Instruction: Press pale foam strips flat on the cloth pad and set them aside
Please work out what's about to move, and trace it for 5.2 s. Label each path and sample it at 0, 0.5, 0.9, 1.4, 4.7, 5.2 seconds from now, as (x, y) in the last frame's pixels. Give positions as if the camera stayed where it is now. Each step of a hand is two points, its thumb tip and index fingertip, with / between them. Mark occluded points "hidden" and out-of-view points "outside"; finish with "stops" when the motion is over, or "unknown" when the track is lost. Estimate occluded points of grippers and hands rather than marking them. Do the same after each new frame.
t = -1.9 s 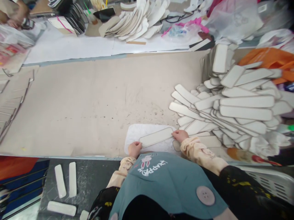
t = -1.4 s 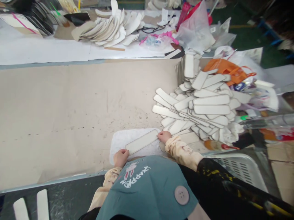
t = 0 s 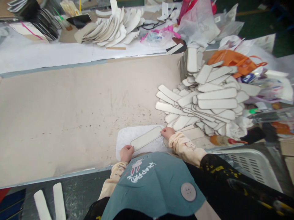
left hand: (132, 147)/(133, 150) (133, 146)/(133, 149) (133, 146)/(133, 149) (133, 146)/(132, 149) (83, 213)/(86, 210) unknown
right hand: (162, 132)/(163, 134) (161, 132)/(163, 134) (154, 137)/(155, 134) (153, 143)/(150, 132) unknown

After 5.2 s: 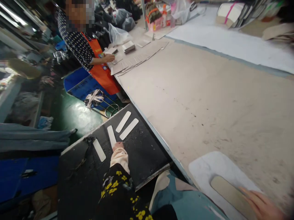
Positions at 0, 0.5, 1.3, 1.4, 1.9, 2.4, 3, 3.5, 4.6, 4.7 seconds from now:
pale foam strip: (129, 129) (129, 128) (181, 173) (204, 183) outside (256, 209) (244, 198) (243, 198) (240, 196) (239, 196)
beige dark-edged backing strip: hidden hidden (258, 208) (255, 206) (264, 207) (264, 207) hidden hidden hidden hidden

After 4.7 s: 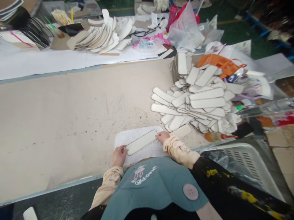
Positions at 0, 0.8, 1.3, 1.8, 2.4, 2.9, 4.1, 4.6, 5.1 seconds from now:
left hand: (127, 150)/(125, 147) (126, 151)/(125, 147) (126, 150)/(124, 147) (126, 150)/(125, 148) (126, 149)/(125, 148) (126, 149)/(125, 148) (125, 150)/(123, 145) (142, 154)/(137, 144) (141, 156)/(135, 146)
right hand: (155, 136)/(157, 138) (156, 137)/(158, 139) (156, 137)/(158, 138) (155, 136)/(158, 138) (161, 140)/(164, 142) (157, 134)/(163, 136) (148, 150)/(145, 139) (148, 150)/(144, 139) (145, 140)/(144, 144)

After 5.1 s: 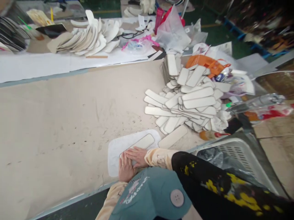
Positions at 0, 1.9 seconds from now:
pale foam strip: (138, 147) (133, 153)
left hand: (137, 164)/(130, 154) (123, 162)/(117, 155)
right hand: (141, 146)/(140, 150) (143, 143)/(144, 141)

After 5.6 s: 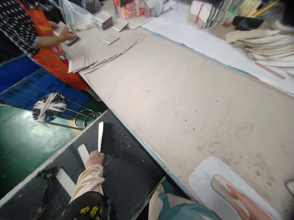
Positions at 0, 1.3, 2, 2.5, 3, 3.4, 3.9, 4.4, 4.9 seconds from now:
pale foam strip: (100, 137) hidden outside outside outside outside outside outside outside
beige dark-edged backing strip: (232, 194) outside hidden hidden hidden hidden hidden hidden hidden
left hand: (100, 154)/(99, 156) outside (226, 185)/(225, 185) (220, 177)/(218, 178) (219, 177)/(214, 168) (219, 177)/(216, 172) stops
right hand: (233, 205)/(229, 189) outside outside outside outside outside outside outside outside

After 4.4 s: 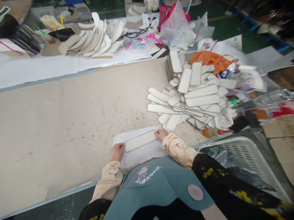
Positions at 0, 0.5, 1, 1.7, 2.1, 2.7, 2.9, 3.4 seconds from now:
left hand: (123, 146)/(123, 145) (123, 146)/(123, 145) (124, 146)/(123, 145) (124, 146)/(124, 145) (124, 146)/(123, 145) (124, 146)/(123, 145) (124, 145)/(123, 144) (147, 153)/(147, 143)
right hand: (154, 133)/(156, 134) (155, 132)/(156, 134) (155, 132)/(156, 134) (155, 133)/(156, 134) (155, 132)/(158, 134) (142, 152)/(138, 140) (150, 145)/(148, 133) (150, 144)/(148, 133)

